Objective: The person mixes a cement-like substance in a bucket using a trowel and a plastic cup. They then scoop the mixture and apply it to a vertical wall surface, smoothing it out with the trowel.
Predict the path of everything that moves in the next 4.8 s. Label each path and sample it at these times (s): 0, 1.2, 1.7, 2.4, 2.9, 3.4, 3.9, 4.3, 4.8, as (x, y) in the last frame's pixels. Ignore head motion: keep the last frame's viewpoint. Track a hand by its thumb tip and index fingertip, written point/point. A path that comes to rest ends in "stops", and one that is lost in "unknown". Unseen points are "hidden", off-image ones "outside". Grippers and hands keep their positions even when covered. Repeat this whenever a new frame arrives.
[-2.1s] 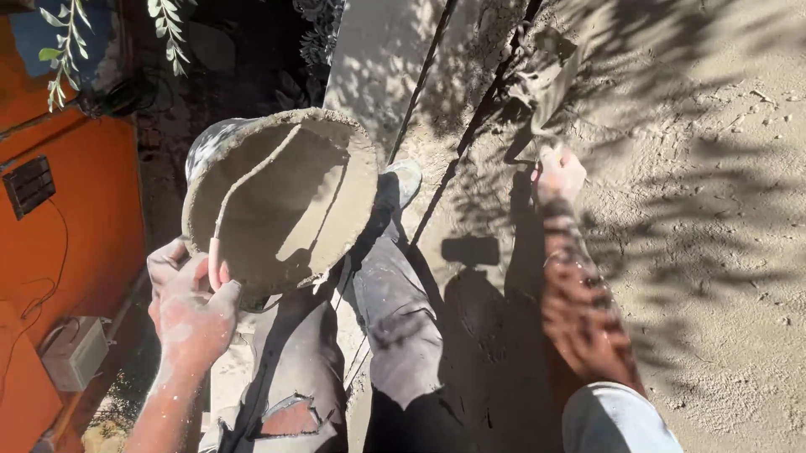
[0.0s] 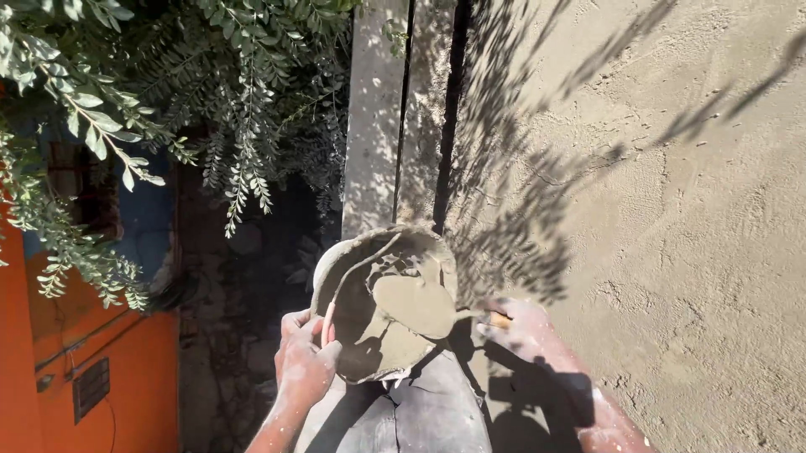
cement-coated white bucket: (383, 303) (359, 301) (344, 321) (382, 368) (358, 366) (392, 409) (350, 380) (381, 396) (372, 436)
trowel with wooden handle: (431, 311) (408, 311) (581, 284) (430, 352) (568, 331) (422, 364) (522, 321) (411, 411) (419, 411)
left hand: (333, 342)/(337, 339) (308, 342)/(312, 337) (312, 363)/(312, 358) (339, 406)/(343, 400) (333, 411)/(334, 407) outside/(359, 450) (328, 427)/(329, 425) outside outside
right hand: (485, 326)/(482, 306) (456, 328)/(457, 312) (567, 346)/(565, 327) (473, 371)/(479, 348) (557, 384)/(555, 386) (452, 391)/(455, 373) (533, 376)/(531, 379) (434, 425)/(445, 414) (459, 440)/(460, 422)

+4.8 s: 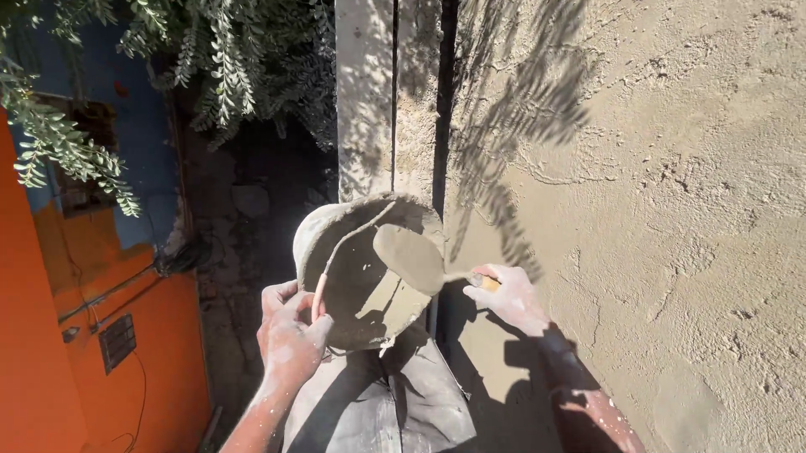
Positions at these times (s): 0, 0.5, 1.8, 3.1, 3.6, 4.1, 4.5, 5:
cement-coated white bucket: (369, 272) (372, 310) (365, 323) (343, 335) (391, 356) (407, 392) (356, 343) (392, 268)
trowel with wooden handle: (423, 266) (547, 284) (546, 337) (610, 285) (444, 402) (440, 311) (456, 310) (537, 289)
left hand: (324, 317)/(328, 316) (349, 352)/(349, 347) (334, 367)/(334, 364) (281, 391)/(283, 390) (361, 452)/outside outside (292, 395)/(291, 381) (369, 340)/(356, 319)
right hand: (468, 288)/(470, 276) (548, 339)/(552, 334) (543, 396)/(544, 390) (612, 360)/(621, 344) (465, 416)/(484, 423) (470, 334)/(471, 328) (520, 347)/(512, 319) (597, 368)/(578, 350)

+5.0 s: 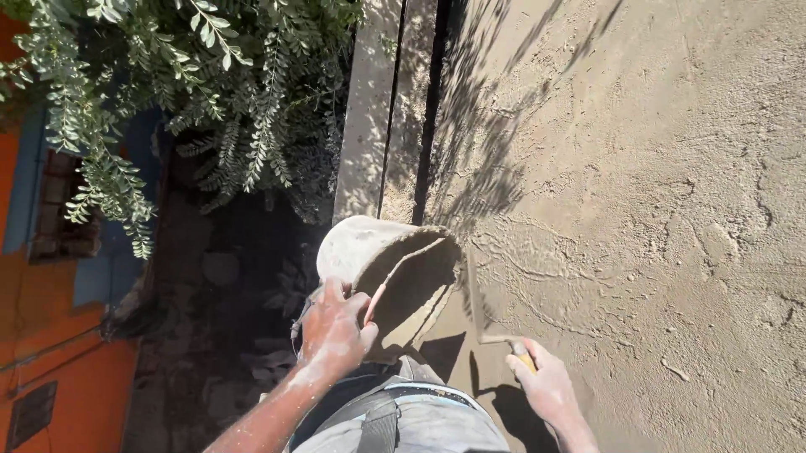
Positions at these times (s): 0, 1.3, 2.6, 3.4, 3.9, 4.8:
cement-coated white bucket: (389, 282) (352, 267) (375, 212) (426, 188) (417, 186) (377, 154)
trowel with wooden handle: (477, 308) (559, 243) (412, 227) (440, 257) (434, 210) (600, 153)
left hand: (371, 327)/(363, 314) (313, 299)/(313, 298) (325, 235)/(326, 235) (387, 233)/(427, 205) (378, 220)/(408, 187) (347, 179)/(363, 140)
right hand: (512, 358)/(503, 351) (554, 286)/(561, 282) (456, 256)/(454, 243) (445, 263)/(460, 265) (452, 223)/(452, 227) (590, 207)/(587, 204)

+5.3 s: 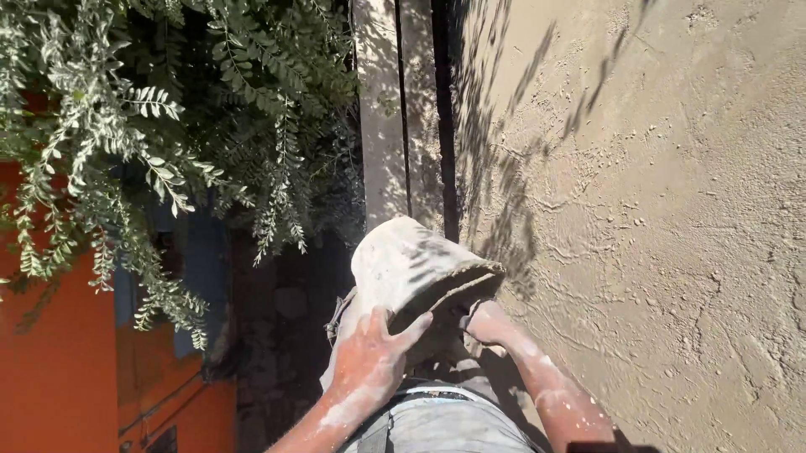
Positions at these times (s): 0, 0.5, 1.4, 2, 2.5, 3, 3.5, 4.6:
cement-coated white bucket: (422, 281) (411, 266) (410, 243) (419, 249) (375, 238) (389, 235) (419, 245) (389, 199)
trowel with wooden handle: (461, 317) (442, 245) (456, 281) (445, 255) (421, 247) (542, 203) (458, 250) (460, 232)
left hand: (392, 351)/(430, 315) (363, 298)/(386, 253) (388, 277)/(415, 239) (382, 280)/(418, 246) (322, 265)/(328, 222) (363, 262)/(377, 219) (389, 265)/(428, 238) (365, 225)/(385, 184)
right hand: (469, 325)/(473, 331) (469, 275)/(465, 261) (493, 299)/(481, 296) (465, 279)/(466, 280) (473, 254)/(466, 239) (573, 249)/(575, 238) (480, 272)/(483, 265) (506, 243)/(506, 244)

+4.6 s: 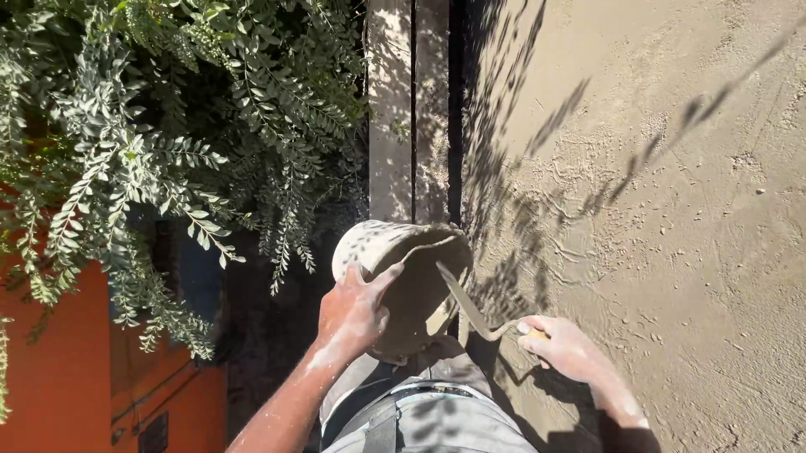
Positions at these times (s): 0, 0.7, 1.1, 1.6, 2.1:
cement-coated white bucket: (403, 286) (423, 287) (371, 261) (385, 265) (473, 407)
trowel with wooden handle: (472, 313) (439, 263) (414, 279) (655, 321) (461, 447)
left hand: (376, 313)/(399, 268) (383, 309)/(411, 271) (313, 285)/(309, 265) (339, 296)/(335, 297) (434, 394)/(428, 389)
right hand: (520, 335)/(519, 329) (460, 291)/(462, 279) (472, 301)/(464, 282) (589, 342)/(598, 340) outside

